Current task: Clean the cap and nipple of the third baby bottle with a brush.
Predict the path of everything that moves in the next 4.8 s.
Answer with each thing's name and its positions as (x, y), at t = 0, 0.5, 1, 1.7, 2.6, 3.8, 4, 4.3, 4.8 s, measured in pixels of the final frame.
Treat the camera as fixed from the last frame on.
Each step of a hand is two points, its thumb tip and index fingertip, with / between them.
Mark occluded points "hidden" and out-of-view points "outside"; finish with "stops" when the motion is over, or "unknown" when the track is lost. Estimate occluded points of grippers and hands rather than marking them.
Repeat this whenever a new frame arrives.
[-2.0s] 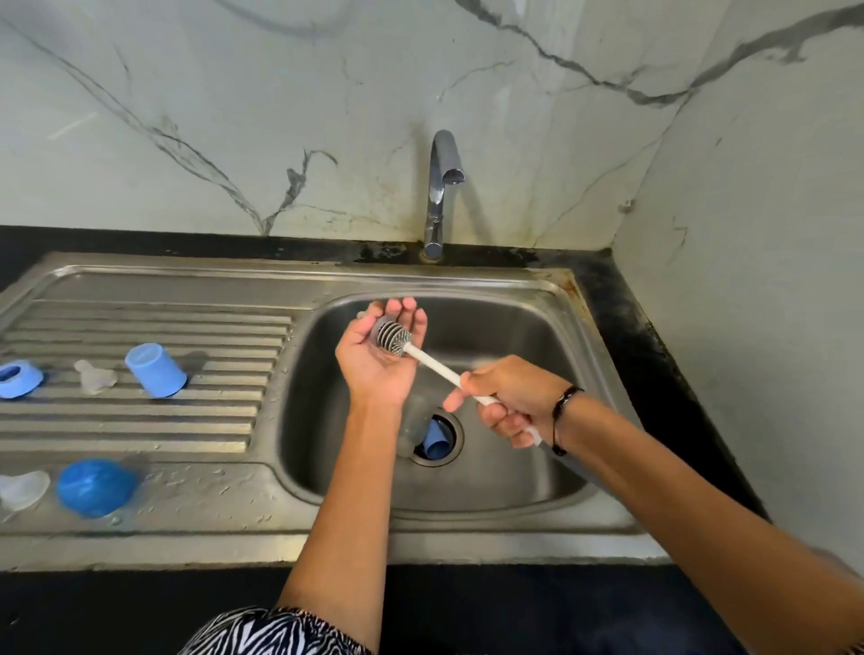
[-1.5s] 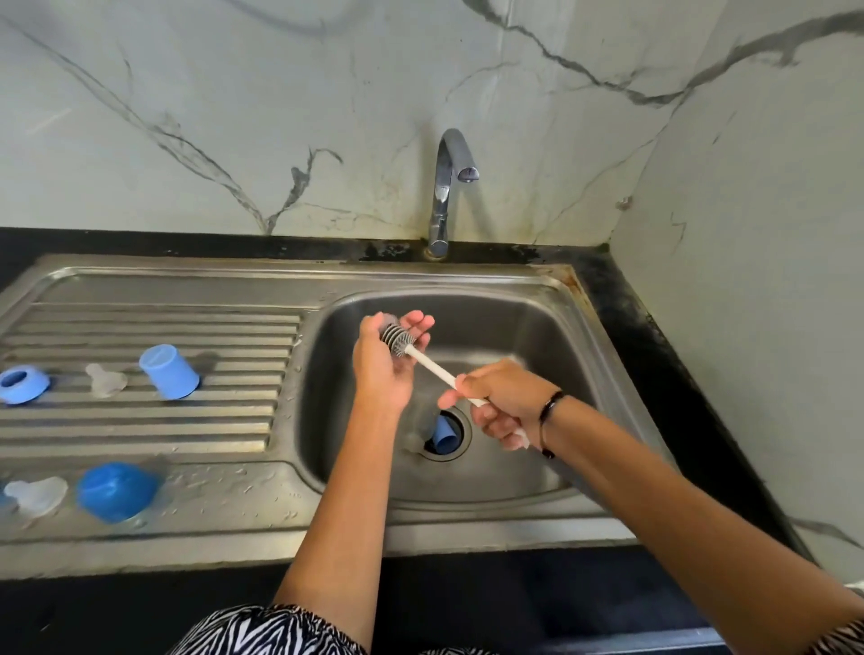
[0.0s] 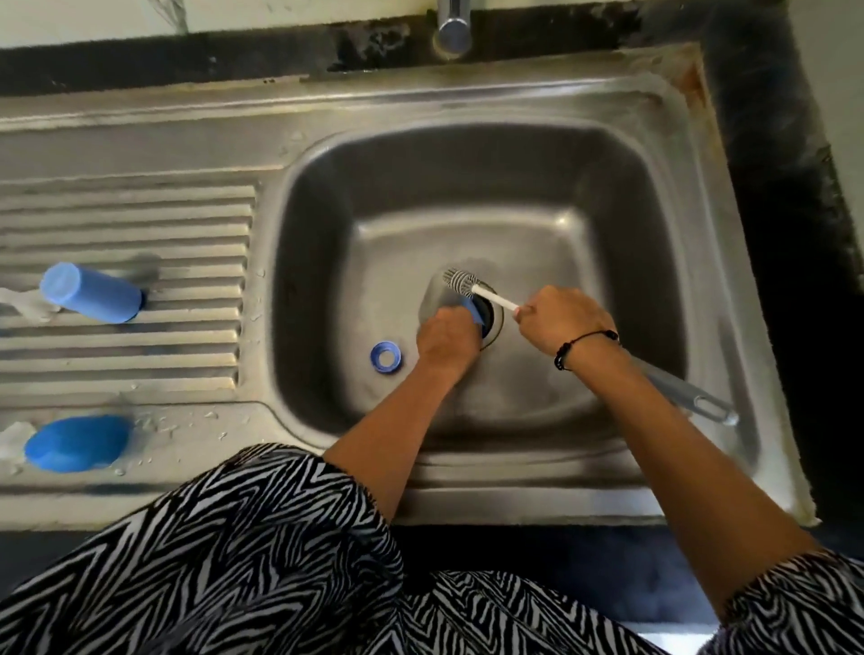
white and grey bottle brush: (587, 346) (598, 344) (620, 353) (712, 370) (594, 364) (542, 389) (587, 388) (552, 374) (548, 366)
light blue bottle cap: (474, 312) (475, 300) (458, 278) (442, 239) (390, 218) (366, 249) (413, 270) (377, 254) (376, 235)
left hand: (463, 317)/(458, 321) (483, 313)/(477, 310) (448, 276)/(453, 269) (435, 200)/(447, 210) (358, 197)/(381, 192) (357, 209)/(355, 185) (387, 223)/(394, 244) (380, 218)/(386, 216) (377, 216)/(397, 215)
right hand: (522, 300)/(533, 312) (537, 292)/(546, 313) (548, 302)/(552, 318) (571, 326)/(566, 340) (478, 298)/(489, 314) (451, 323)/(472, 379) (479, 332)/(498, 341) (471, 316)/(494, 367) (467, 309)/(490, 334)

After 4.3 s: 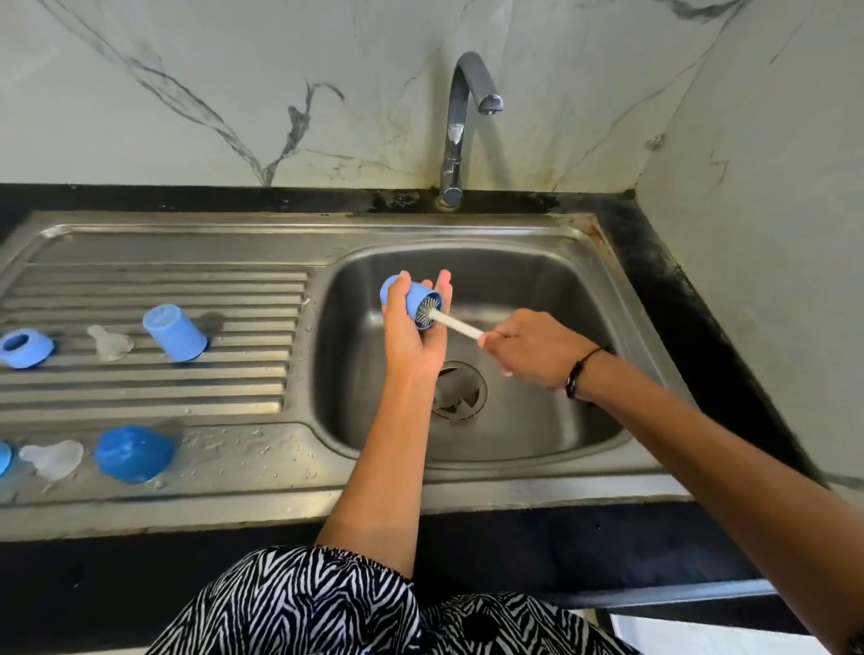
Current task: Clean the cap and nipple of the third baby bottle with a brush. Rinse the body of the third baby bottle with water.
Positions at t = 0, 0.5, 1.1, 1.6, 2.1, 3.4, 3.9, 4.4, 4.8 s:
white and grey bottle brush: (540, 365) (535, 367) (549, 381) (559, 380) (582, 389) (550, 359) (688, 347) (705, 357) (726, 351)
light blue bottle cap: (413, 300) (411, 290) (406, 311) (404, 335) (391, 359) (439, 359) stops
left hand: (419, 275)/(420, 277) (414, 277)/(424, 281) (411, 286)/(405, 285) (414, 317)/(404, 325) (398, 335)/(370, 362) (478, 327)/(476, 325) (638, 317)/(647, 323) (674, 315)/(676, 316) (592, 274)/(597, 275)
right hand: (482, 330)/(501, 364) (479, 327)/(493, 352) (472, 343)/(490, 372) (488, 346)/(479, 350) (511, 342)/(503, 346) (546, 332)/(531, 321) (704, 333)/(691, 314) (707, 341)/(696, 345) (618, 278)/(611, 272)

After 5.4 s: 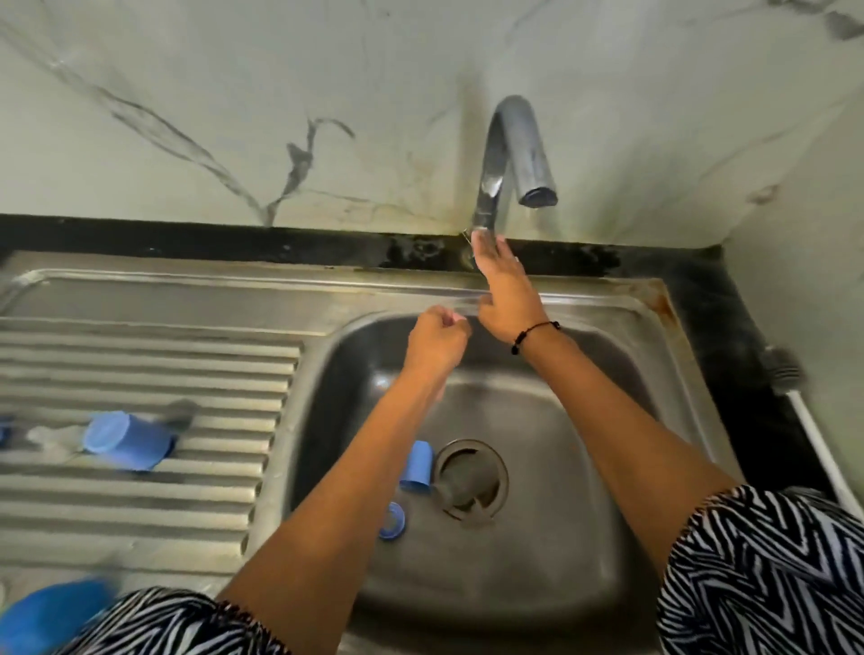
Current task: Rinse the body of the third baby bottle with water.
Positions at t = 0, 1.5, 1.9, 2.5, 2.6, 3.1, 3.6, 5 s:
clear baby bottle body: (466, 479) (487, 350) (481, 300) (505, 316) (516, 325) (521, 283) stops
chrome faucet lever: (468, 238) (457, 259) stops
left hand: (460, 325)/(464, 325) (483, 308)/(488, 314) (502, 302)/(473, 270) (492, 253)/(515, 272) (503, 253)/(509, 267) (523, 245)/(498, 235) (525, 220)/(526, 235) (536, 259)/(507, 231)
right hand: (489, 293)/(477, 226) (486, 339)/(485, 326) (500, 304)/(471, 296) (527, 295)/(506, 290) (530, 289)/(505, 297) (532, 256)/(506, 261) (551, 263)/(519, 257) (523, 239)/(495, 253)

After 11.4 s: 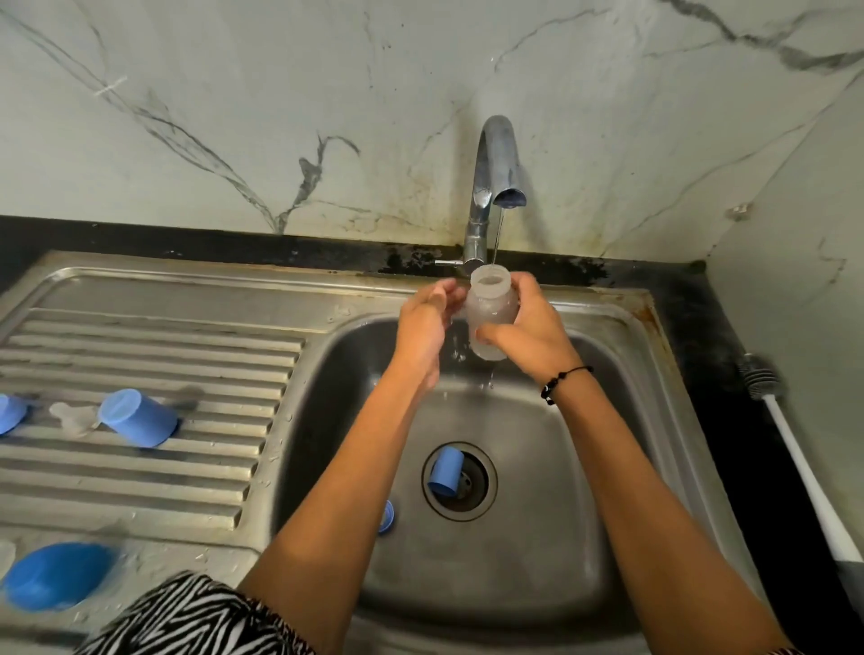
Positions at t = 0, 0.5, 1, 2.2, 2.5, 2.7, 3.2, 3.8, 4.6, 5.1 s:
clear baby bottle body: (490, 312) (477, 306) (492, 297) (472, 334) (474, 294) (467, 307) (477, 325) (478, 328) (478, 308) (489, 305)
left hand: (446, 312)/(457, 302) (457, 350)/(462, 334) (468, 354)/(475, 340) (441, 342)/(437, 332) (438, 346)/(446, 339) (442, 356)/(451, 349) (410, 337)/(431, 331) (423, 346)/(441, 341) (427, 344)/(440, 334) (426, 346)/(436, 336)
right hand: (471, 324)/(492, 276) (465, 306)/(499, 268) (474, 310)/(509, 273) (459, 333)/(491, 296) (457, 312)/(491, 275) (453, 322)/(488, 284) (482, 292)/(444, 331) (476, 332)/(487, 288) (477, 312)/(494, 286) (473, 308)/(502, 276)

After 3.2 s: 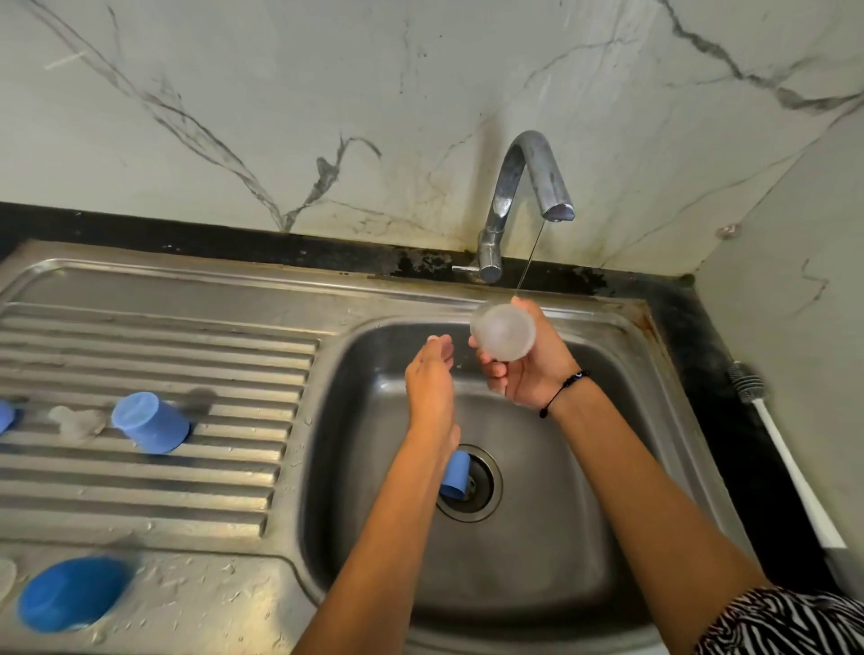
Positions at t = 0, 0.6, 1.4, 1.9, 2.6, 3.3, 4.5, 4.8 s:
clear baby bottle body: (504, 331) (503, 334) (501, 315) (512, 312) (494, 333) (426, 363) outside outside
left hand: (438, 342)/(454, 336) (448, 351)/(462, 346) (455, 349)/(464, 339) (456, 351)/(461, 341) (450, 360)/(460, 351) (430, 382)/(405, 359) outside outside
right hand: (509, 300)/(471, 337) (501, 338)/(511, 296) (501, 318)/(516, 294) (498, 315)/(525, 284) (489, 330)/(515, 296) (447, 400)/(454, 372) outside outside

